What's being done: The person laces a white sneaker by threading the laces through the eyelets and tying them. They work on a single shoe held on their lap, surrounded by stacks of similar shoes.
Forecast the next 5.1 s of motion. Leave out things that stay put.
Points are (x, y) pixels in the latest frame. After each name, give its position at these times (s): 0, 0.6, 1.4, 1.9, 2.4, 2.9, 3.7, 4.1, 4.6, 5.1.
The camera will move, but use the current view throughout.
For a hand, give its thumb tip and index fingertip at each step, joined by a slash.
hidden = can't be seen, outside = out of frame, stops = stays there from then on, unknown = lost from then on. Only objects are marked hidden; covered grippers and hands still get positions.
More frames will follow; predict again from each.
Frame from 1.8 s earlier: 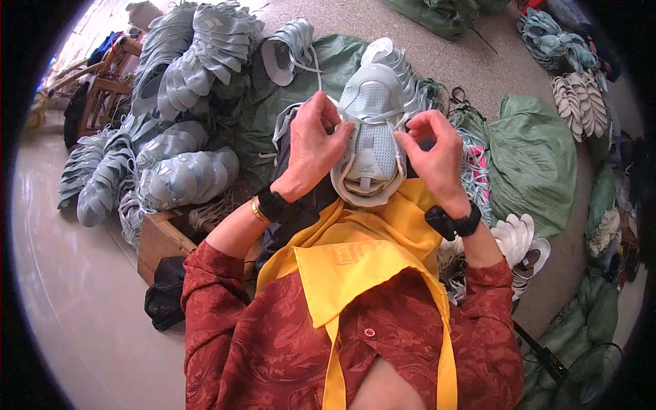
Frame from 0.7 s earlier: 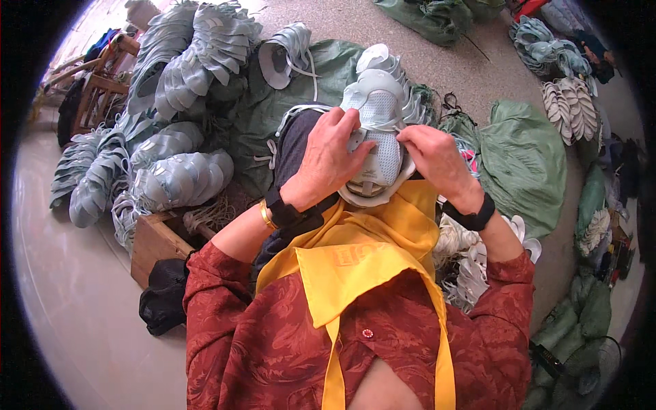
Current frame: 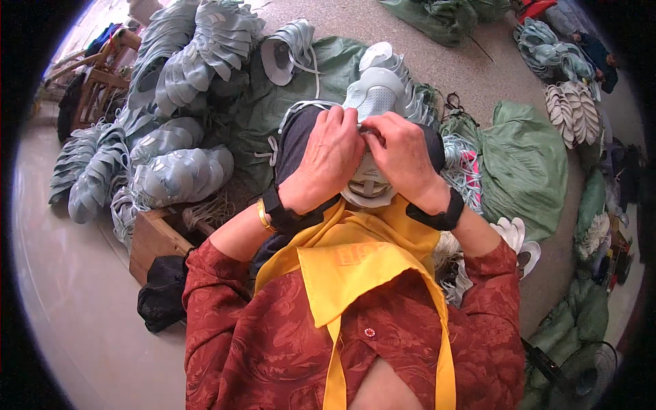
white mesh sneaker: (373, 113) (374, 110) (386, 139) (373, 138) (374, 137) (377, 136) stops
flat white shoelace: (363, 127) (360, 129) (396, 126) (375, 133) (379, 130) (378, 141) (378, 135) stops
left hand: (355, 136)/(354, 122) (352, 132)/(350, 124) (362, 129)/(356, 132) (176, 127)/(176, 134) (351, 127)/(343, 123) (355, 131)/(358, 123) (357, 136)/(348, 135) (358, 139)/(349, 133) (343, 162)/(336, 144) (364, 193)/(379, 175)
right hand: (369, 134)/(366, 124) (370, 134)/(374, 134) (482, 103)/(473, 115) (540, 197)/(538, 198) (413, 143)/(411, 137) (421, 172)/(423, 175) (395, 131)/(393, 132) (401, 130)/(403, 124) (404, 173)/(409, 149) (405, 164)/(410, 157)

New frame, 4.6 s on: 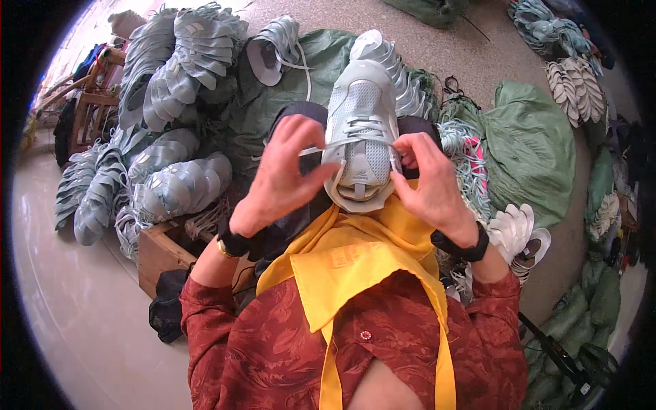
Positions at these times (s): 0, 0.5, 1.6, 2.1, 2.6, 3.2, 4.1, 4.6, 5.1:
left hand: (330, 166)/(320, 149) (356, 196)/(368, 177) (364, 189)/(372, 176) (347, 184)/(358, 174) (328, 186)/(341, 168) (331, 151)/(326, 148) (271, 155)/(265, 154) (175, 159)/(171, 161) (127, 170)/(125, 173)
right hand: (397, 172)/(400, 146) (397, 161)/(402, 154) (395, 179)/(395, 172) (393, 183)/(395, 178) (392, 166)/(395, 151) (377, 140)/(380, 133) (443, 168)/(443, 164) (518, 188)/(518, 186) (532, 187)/(530, 182)

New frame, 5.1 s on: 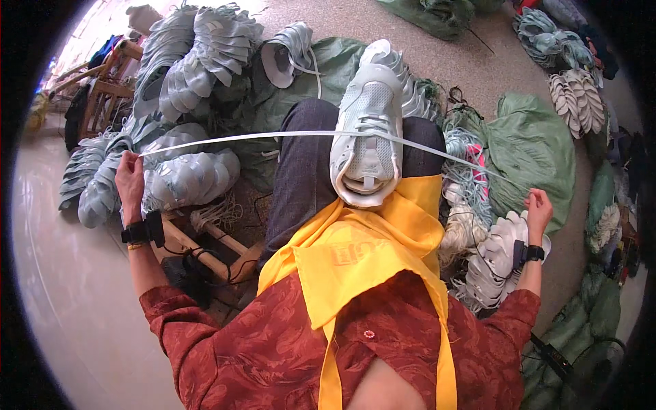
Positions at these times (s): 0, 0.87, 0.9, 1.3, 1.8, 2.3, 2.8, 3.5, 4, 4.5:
left hand: (138, 155)/(136, 159) (148, 73)/(152, 70) (149, 82)/(152, 79) (303, 149)/(296, 153) (331, 148)/(322, 148) (334, 127)/(325, 128) (338, 129)/(327, 131) (346, 134)/(331, 129) (347, 136)/(344, 132) (352, 152)/(347, 134)
right hand: (532, 193)/(531, 189) (549, 142)/(545, 137) (556, 144)/(553, 137) (418, 148)/(416, 145) (405, 136)/(409, 137) (401, 140)/(408, 140) (401, 141)/(408, 141) (401, 138)/(408, 137) (401, 149)/(404, 140) (404, 156)/(400, 145)

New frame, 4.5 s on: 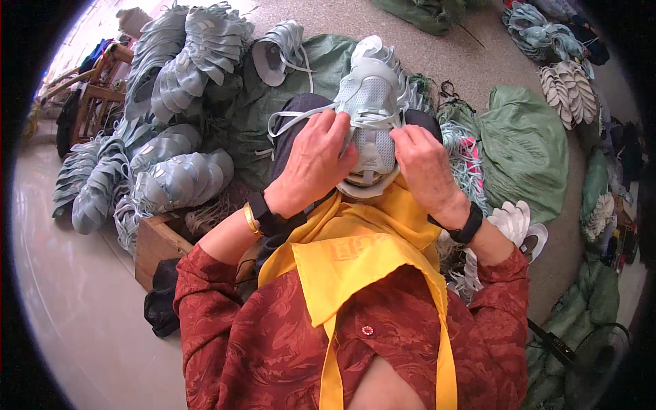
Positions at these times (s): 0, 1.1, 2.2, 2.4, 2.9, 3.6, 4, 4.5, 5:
flat white shoelace: (370, 121) (352, 121) (369, 129) (367, 129) (371, 125) (371, 130) (371, 134) (369, 129) (369, 129)
left hand: (349, 145)/(344, 127) (341, 130)/(337, 123) (225, 123)/(223, 135) (218, 131)/(212, 147) (339, 131)/(335, 125) (351, 124)/(343, 126) (353, 134)/(346, 129) (351, 138)/(341, 138) (343, 140)/(336, 140)
right hand: (402, 149)/(397, 138) (364, 131)/(368, 126) (510, 168)/(508, 175) (518, 176)/(513, 179) (412, 147)/(409, 141) (408, 159)/(410, 161) (445, 179)/(447, 181) (388, 121)/(390, 115) (391, 128)/(387, 112)

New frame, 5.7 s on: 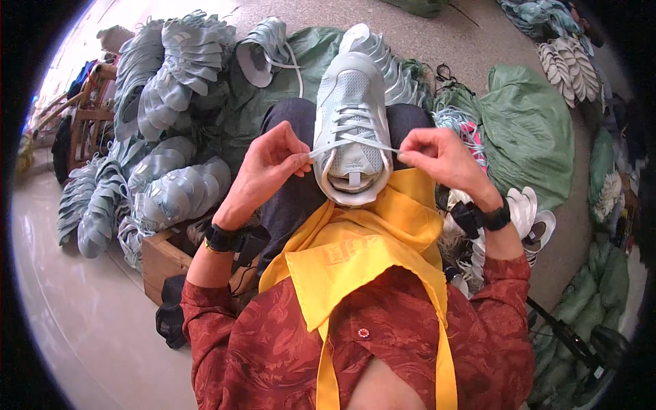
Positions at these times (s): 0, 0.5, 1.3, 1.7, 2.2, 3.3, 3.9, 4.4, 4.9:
flat white shoelace: (353, 136) (351, 130) (366, 135) (368, 135) (363, 137) (348, 135) (354, 125) stops
left hand: (307, 154)/(301, 154) (299, 149)/(294, 150) (327, 146)/(323, 150) (308, 149)/(303, 147) (309, 149)/(304, 146) (333, 148)/(333, 146) (343, 138)/(335, 127) (342, 135)/(337, 128) (340, 131)/(335, 130)
right hand: (402, 154)/(406, 155) (375, 76)/(370, 68) (454, 131)/(462, 153) (462, 128)/(462, 147) (449, 144)/(455, 151) (355, 145)/(350, 140) (373, 137)/(377, 132) (373, 132)/(376, 126) (366, 132)/(370, 130)

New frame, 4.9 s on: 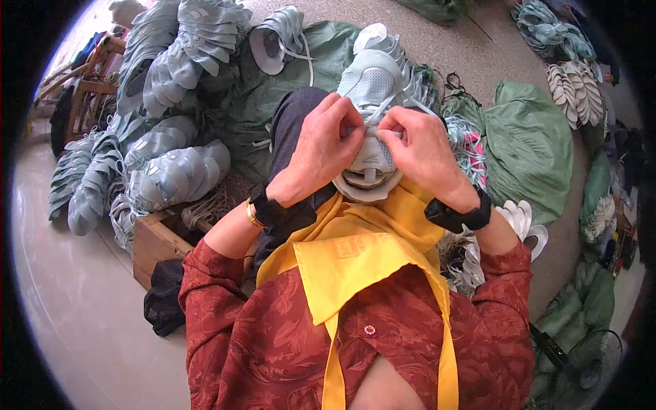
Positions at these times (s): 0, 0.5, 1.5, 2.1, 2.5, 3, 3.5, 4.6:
flat white shoelace: (372, 123) (371, 121) (366, 129) (356, 129) (357, 130) (355, 128) (393, 126) (365, 127)
left hand: (359, 127)/(355, 124) (355, 132)/(353, 127) (304, 131)/(299, 132) (153, 181)/(151, 183) (211, 147)/(203, 140) (336, 136)/(336, 128) (388, 133)/(388, 121) (261, 93)/(246, 107)
right hand: (385, 131)/(389, 129) (377, 128)/(379, 132) (407, 127)/(407, 125) (390, 113)/(384, 106) (383, 118)/(384, 111) (378, 121)/(380, 115) (445, 141)/(444, 132) (443, 154)/(444, 146)

